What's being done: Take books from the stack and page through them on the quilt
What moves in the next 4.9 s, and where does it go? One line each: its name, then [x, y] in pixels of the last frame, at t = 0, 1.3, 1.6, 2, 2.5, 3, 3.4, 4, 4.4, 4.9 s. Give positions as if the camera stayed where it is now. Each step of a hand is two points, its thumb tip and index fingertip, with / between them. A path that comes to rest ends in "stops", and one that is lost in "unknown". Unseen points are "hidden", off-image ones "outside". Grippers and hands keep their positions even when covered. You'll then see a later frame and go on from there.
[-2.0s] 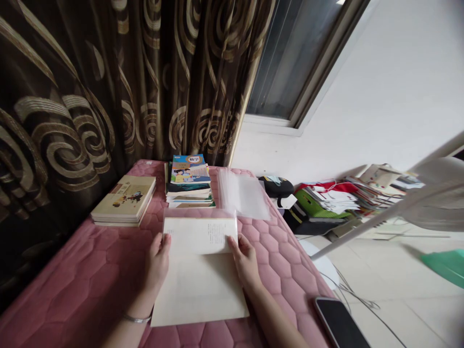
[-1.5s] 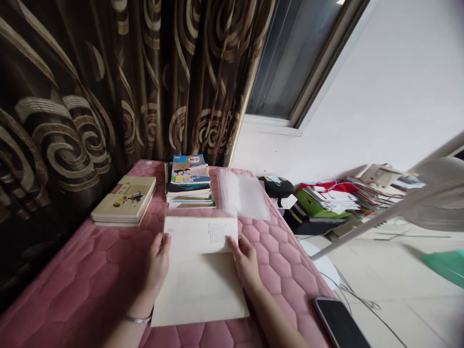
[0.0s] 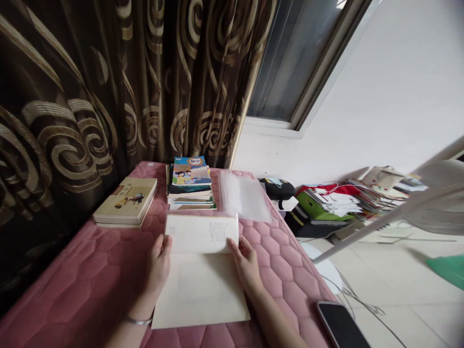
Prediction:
left hand: [171, 236]/[171, 245] [171, 237]/[172, 245] [171, 237]/[172, 245] [175, 237]/[175, 239] [174, 236]/[177, 236] [174, 237]/[176, 239] [174, 237]/[176, 237] [173, 236]/[173, 242] [174, 236]/[174, 239] [175, 235]/[172, 234]

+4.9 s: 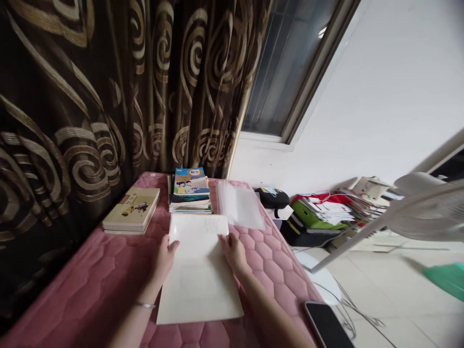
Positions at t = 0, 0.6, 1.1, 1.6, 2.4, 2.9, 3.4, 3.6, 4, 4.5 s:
beige illustrated book in a clear plastic cover: [199, 263] [200, 267] [200, 268] [200, 268] [201, 277] [198, 280] stops
left hand: [178, 240]/[175, 240] [174, 242]/[175, 236] [198, 250]/[201, 241] [199, 251]/[201, 240] [200, 261]/[202, 247] [194, 264]/[199, 251] [201, 244]/[201, 232] [186, 246]/[184, 233] [182, 246]/[184, 233] [183, 243]/[178, 231]
right hand: [221, 235]/[226, 244] [220, 239]/[221, 235] [218, 246]/[218, 238] [198, 320]/[185, 302] [194, 345]/[182, 333] [194, 241]/[196, 230] [203, 245]/[204, 233] [201, 245]/[205, 233] [185, 242]/[187, 231] [209, 241]/[216, 231]

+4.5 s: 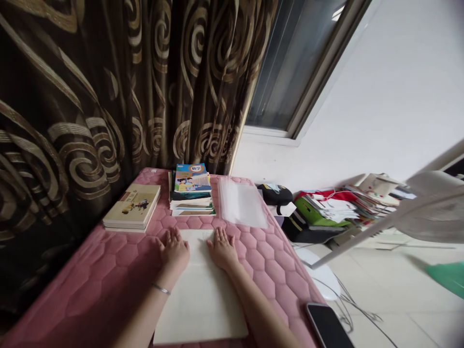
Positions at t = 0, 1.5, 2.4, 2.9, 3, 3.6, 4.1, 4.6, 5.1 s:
left hand: [184, 242]/[179, 229] [176, 259]/[177, 249] [174, 262]/[175, 251] [175, 262]/[175, 253] [175, 262]/[175, 253] [175, 261]/[175, 254] [201, 262]/[200, 250] [227, 262]/[222, 249] [227, 262]/[222, 249]
right hand: [210, 239]/[217, 229] [202, 241]/[211, 230] [172, 245]/[181, 234] unknown

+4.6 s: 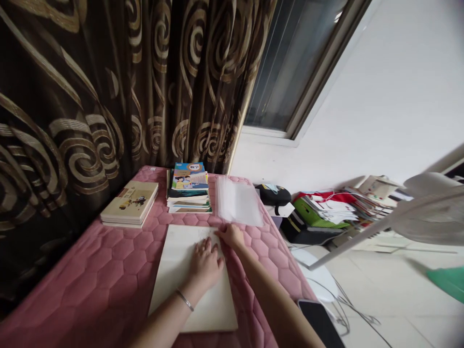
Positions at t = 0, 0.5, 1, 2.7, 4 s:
beige illustrated book in a clear plastic cover: [194, 273] [192, 274] [193, 273] [193, 275] [189, 262]
left hand: [220, 258]/[216, 246] [220, 259]/[216, 246] [220, 258]/[216, 248] [189, 238]/[191, 227] [158, 256]/[161, 252]
right hand: [217, 233]/[222, 233] [219, 242]/[224, 240] [218, 237]/[223, 236] [223, 309]/[231, 320] [221, 239]/[220, 234]

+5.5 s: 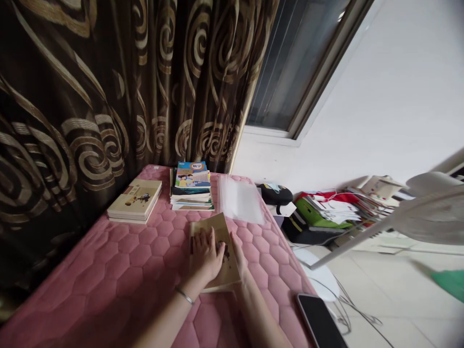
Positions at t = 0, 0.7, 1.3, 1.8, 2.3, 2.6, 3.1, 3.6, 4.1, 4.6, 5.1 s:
beige illustrated book in a clear plastic cover: [215, 252] [211, 256] [213, 255] [206, 253] [206, 250] [203, 245] [203, 250] stops
left hand: [222, 244]/[212, 228] [202, 249]/[203, 236] [193, 237]/[195, 240] [201, 242]/[199, 238] [196, 240]/[197, 237] [189, 234]/[186, 235] [190, 244]/[196, 233] [197, 248]/[195, 232] [199, 247]/[197, 231] [197, 235]/[199, 223] [195, 255]/[198, 238]

